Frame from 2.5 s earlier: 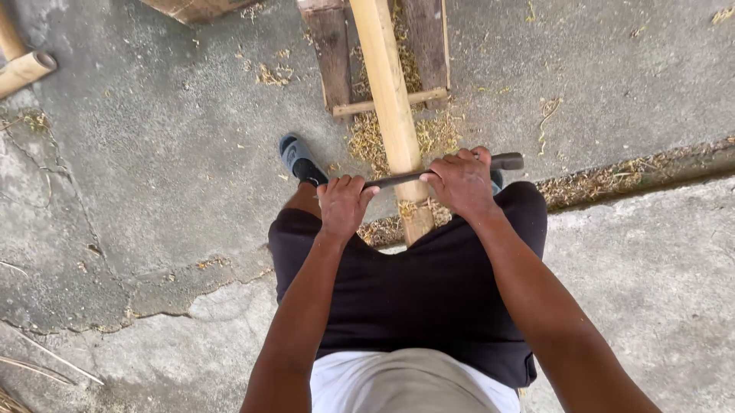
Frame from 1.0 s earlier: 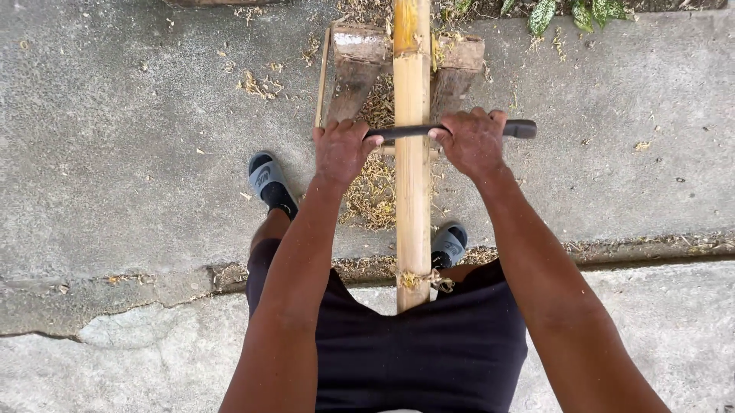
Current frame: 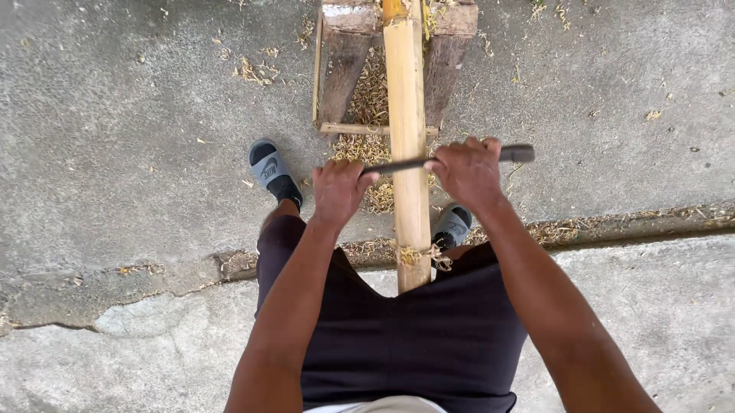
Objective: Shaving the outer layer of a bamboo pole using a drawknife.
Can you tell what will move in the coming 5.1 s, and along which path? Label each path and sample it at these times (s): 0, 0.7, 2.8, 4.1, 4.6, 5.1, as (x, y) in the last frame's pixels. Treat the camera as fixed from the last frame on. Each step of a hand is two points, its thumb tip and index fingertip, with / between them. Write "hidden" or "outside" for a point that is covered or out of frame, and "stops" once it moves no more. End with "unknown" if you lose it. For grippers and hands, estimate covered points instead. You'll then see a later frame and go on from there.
dark machete-like knife: (416, 163) (411, 9) hidden hidden (415, 134) (420, 246)
left hand: (380, 176)/(359, 181) (376, 27)/(362, 7) unknown
right hand: (425, 160)/(444, 171) (434, 19)/(446, 10) unknown

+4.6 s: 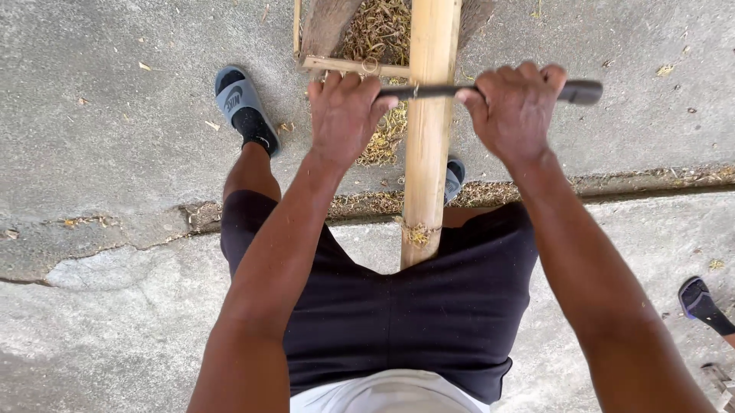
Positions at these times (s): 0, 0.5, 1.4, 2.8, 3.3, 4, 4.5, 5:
dark machete-like knife: (442, 91) (440, 229) outside (428, 90) (426, 75) (423, 54) (421, 162) (412, 219)
left hand: (399, 102)/(372, 104) (399, 233)/(378, 228) outside (381, 95)/(355, 98) unknown
right hand: (461, 88)/(490, 110) (453, 226)/(470, 231) unknown

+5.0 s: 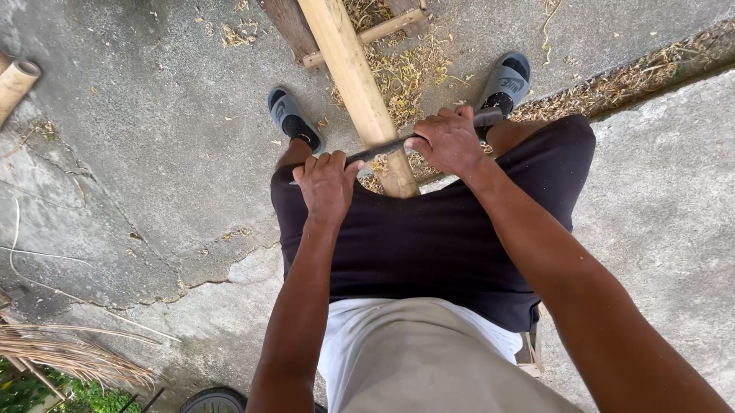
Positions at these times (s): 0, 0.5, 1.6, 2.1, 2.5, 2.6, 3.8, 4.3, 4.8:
dark machete-like knife: (393, 146) (391, 132) (363, 47) (353, 8) outside outside (389, 79) outside outside
left hand: (362, 166)/(344, 168) (358, 152)/(341, 158) (327, 68)/(307, 75) outside outside outside (352, 105)/(335, 113) outside outside
right hand: (406, 144)/(424, 142) (399, 128)/(418, 126) (368, 46)/(391, 46) unknown

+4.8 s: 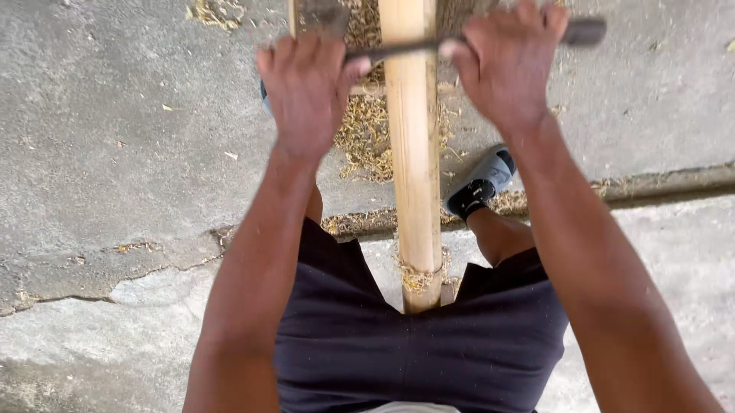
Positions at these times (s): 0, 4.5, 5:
dark machete-like knife: (423, 46) (425, 27) (430, 66)
left hand: (370, 61)/(344, 41) (382, 136)/(383, 147) (392, 155)/(393, 164)

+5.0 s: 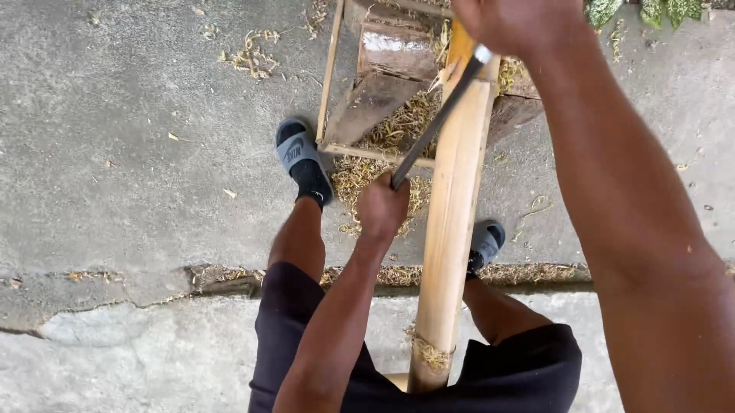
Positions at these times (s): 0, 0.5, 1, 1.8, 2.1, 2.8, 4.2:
dark machete-like knife: (455, 96) (464, 92) (479, 123) (484, 98) (490, 136) (443, 321) (454, 291)
bamboo pole: (454, 189) (454, 189) (454, 189) (454, 189) (454, 189) (454, 189) (408, 210)
left hand: (401, 176)/(399, 184) (398, 179)/(394, 190) (352, 151)/(348, 158) (354, 92)/(340, 103) (373, 142)/(345, 155) (343, 312)/(341, 314) (486, 359)/(424, 328)

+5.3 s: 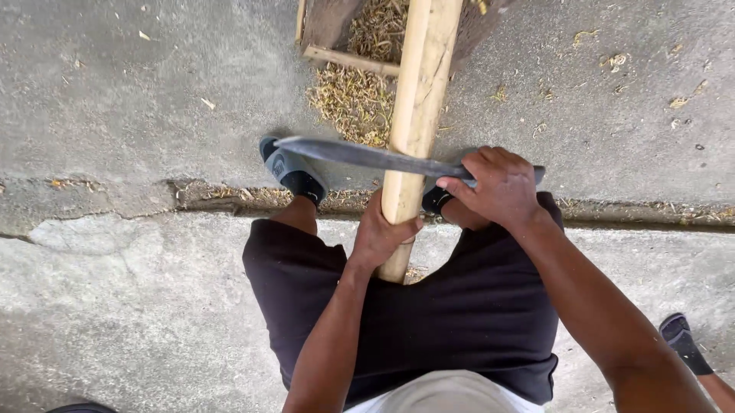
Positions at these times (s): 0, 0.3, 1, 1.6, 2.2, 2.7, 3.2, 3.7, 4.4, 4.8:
dark machete-like knife: (404, 163) (401, 160) (402, 172) (416, 106) outside outside outside (405, 153) (405, 92) outside
bamboo pole: (415, 120) (405, 97) stops
left hand: (422, 224)/(401, 190) (397, 206)/(359, 168) (348, 156)/(332, 160) (348, 93)/(339, 97) outside unknown
right hand: (438, 186)/(470, 175) (425, 184)/(455, 175) (454, 168)/(465, 177) (474, 110)/(488, 120) (496, 6)/(508, 14) unknown

